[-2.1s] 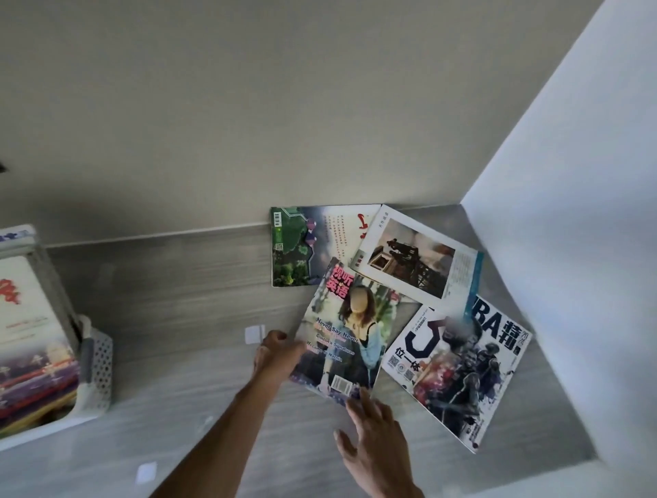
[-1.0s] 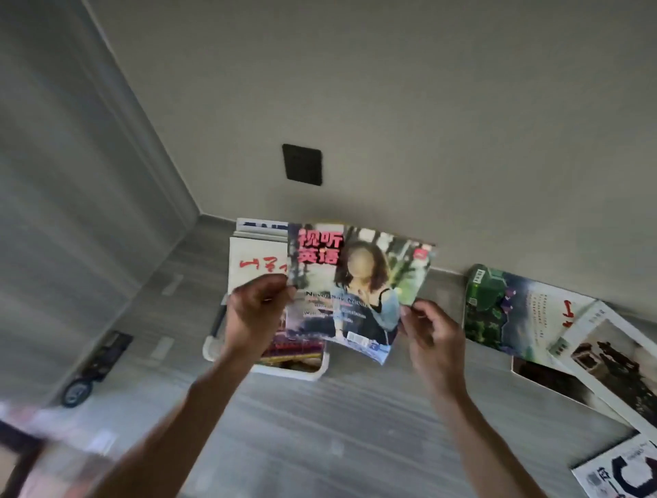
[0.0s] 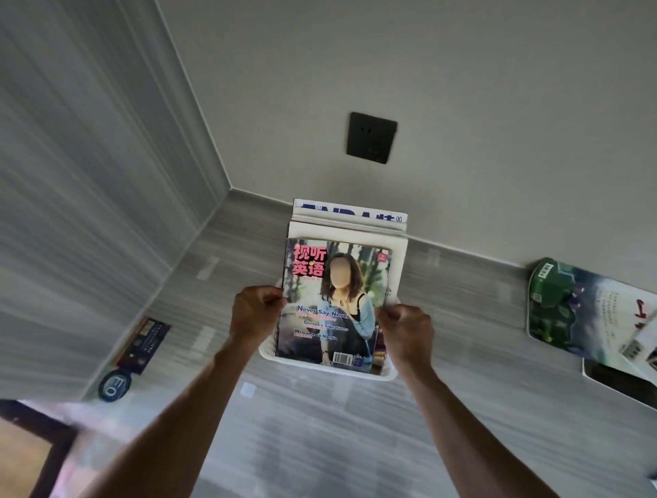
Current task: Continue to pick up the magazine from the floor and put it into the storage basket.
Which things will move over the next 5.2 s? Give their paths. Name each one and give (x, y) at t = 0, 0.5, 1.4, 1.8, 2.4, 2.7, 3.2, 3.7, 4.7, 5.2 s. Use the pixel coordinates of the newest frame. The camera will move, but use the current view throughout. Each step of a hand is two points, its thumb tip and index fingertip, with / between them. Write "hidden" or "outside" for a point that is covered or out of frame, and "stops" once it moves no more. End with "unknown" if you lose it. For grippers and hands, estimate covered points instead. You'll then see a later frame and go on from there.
magazine with woman on cover and pink title: (333, 304) (338, 324) (338, 324) (338, 324) (338, 324) (338, 324) hidden hidden hidden hidden
NBA magazine with large number 3: outside outside outside outside (468, 389) (368, 269) (342, 298) (321, 304) stops
lotus-cover magazine with red title and white back: (643, 351) (643, 351) (643, 351) (643, 351) (643, 351) (643, 351) (643, 351) (643, 351) outside (534, 423)
left hand: (282, 301)/(285, 295) (527, 435)/(527, 381) outside outside (402, 398)/(405, 387) (294, 280)/(298, 280) (283, 296)/(282, 297) (446, 369)/(447, 357) (567, 453)/(565, 392) (530, 384)/(535, 400)
right hand: (379, 306)/(382, 312) (611, 496)/(631, 494) outside outside (550, 409)/(553, 412) (445, 274)/(446, 269) (396, 292)/(396, 284) (518, 384)/(522, 377) outside outside

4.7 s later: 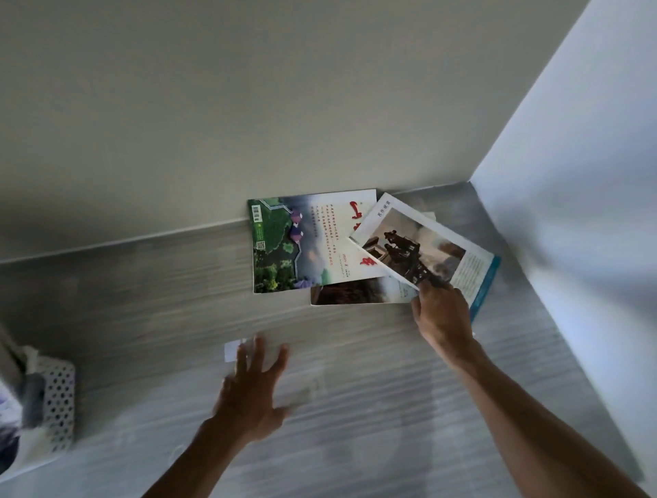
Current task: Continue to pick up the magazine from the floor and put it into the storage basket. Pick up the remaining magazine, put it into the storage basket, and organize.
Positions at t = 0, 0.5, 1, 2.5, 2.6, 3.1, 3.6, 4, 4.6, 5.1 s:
lotus-cover magazine with red title and white back: (423, 255) (239, 404) (119, 415) outside outside stops
lotus-cover magazine with red title: (313, 240) (313, 240) (313, 240) (313, 240) (313, 240) (313, 240) (316, 241) (318, 243) (318, 417) (309, 412)
left hand: (296, 402)/(286, 339) (177, 380)/(207, 386) outside outside outside (189, 425)/(189, 391) (237, 433)/(216, 371) (229, 429)/(214, 372) (250, 402)/(239, 378) (230, 424)/(250, 402)
right hand: (414, 295)/(421, 290) (290, 402)/(285, 413) (191, 425)/(178, 421) outside (9, 396)/(4, 394) (316, 372)/(315, 363) (312, 293)/(318, 276) (320, 291)/(319, 285) (361, 423)/(367, 404) (337, 412)/(352, 389)

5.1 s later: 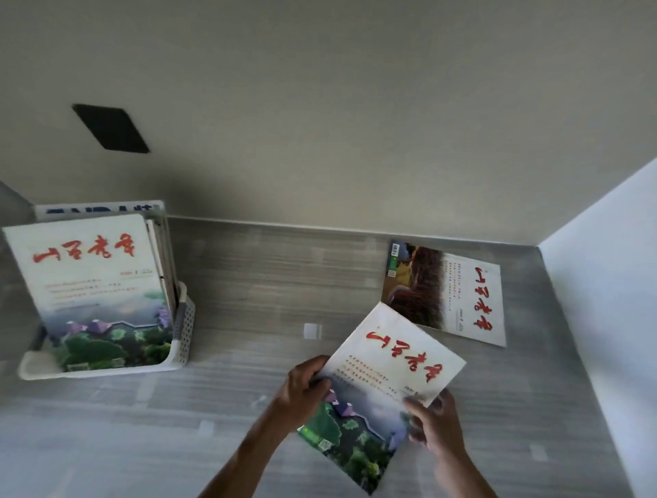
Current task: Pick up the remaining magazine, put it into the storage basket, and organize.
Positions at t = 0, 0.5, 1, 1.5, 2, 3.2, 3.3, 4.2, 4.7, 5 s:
lotus-cover magazine with red title: (377, 392) (250, 360) (146, 317) (73, 269) (105, 282) (102, 292) stops
left hand: (317, 381)/(336, 369) (190, 381)/(188, 369) (68, 332)/(56, 314) outside (26, 297)/(33, 289) (390, 355)/(374, 307) (415, 352)/(398, 305) (406, 354)/(400, 316) (403, 353)/(396, 321) (402, 354)/(394, 325)
right hand: (395, 401)/(408, 388) (299, 368)/(297, 369) (212, 314)/(215, 312) (116, 258)/(120, 252) (146, 274)/(144, 275) (455, 368)/(452, 363) (478, 356)/(481, 342) (481, 333)/(476, 322) (469, 337)/(470, 323) (465, 335)/(470, 323)

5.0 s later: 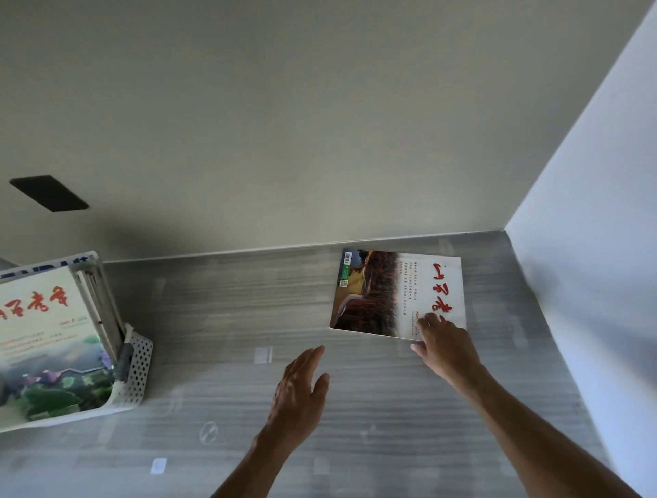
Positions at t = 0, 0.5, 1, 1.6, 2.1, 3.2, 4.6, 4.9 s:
brown and white magazine with red title: (397, 295) (369, 338) (370, 431) (267, 354) (124, 361) (102, 365) (24, 413) (42, 408)
stack of assorted magazines: (53, 264) (53, 264) (53, 264) (53, 264) (53, 264) (53, 264) (8, 366) (33, 355)
left hand: (326, 371)/(321, 340) (293, 375)/(301, 358) (320, 412)/(315, 391) (171, 408)/(179, 399) outside (20, 468)/(44, 438) outside outside
right hand: (417, 339)/(423, 325) (418, 397)/(405, 385) (391, 465)/(393, 428) (302, 381)/(296, 376) (108, 363)/(123, 369) outside/(84, 470) outside/(37, 355) (69, 406)/(106, 366)

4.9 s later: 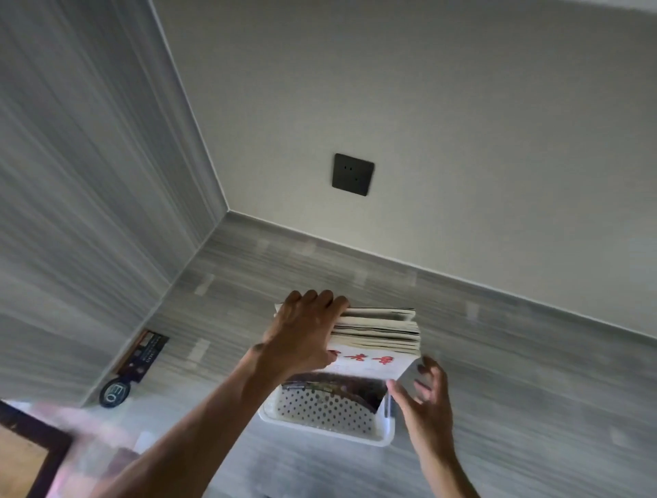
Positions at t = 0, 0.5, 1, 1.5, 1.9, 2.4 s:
brown and white magazine with red title: (347, 374) (349, 376) (345, 370) (160, 338) (108, 316) (95, 325)
white perforated storage basket: (328, 409) (329, 409) (325, 401) (173, 372) (128, 352) (119, 356)
stack of assorted magazines: (359, 327) (362, 329) (341, 339) (151, 295) (89, 280) (56, 293)
left hand: (336, 354)/(344, 306) (332, 353)/(342, 307) (313, 365)/(312, 318) (124, 338)/(112, 298) (76, 318)/(48, 286) (74, 393)/(17, 395)
right hand: (386, 385)/(414, 360) (342, 427)/(337, 434) (336, 417)/(337, 408) (214, 370)/(216, 361) (176, 334)/(175, 334) (179, 297)/(192, 284)

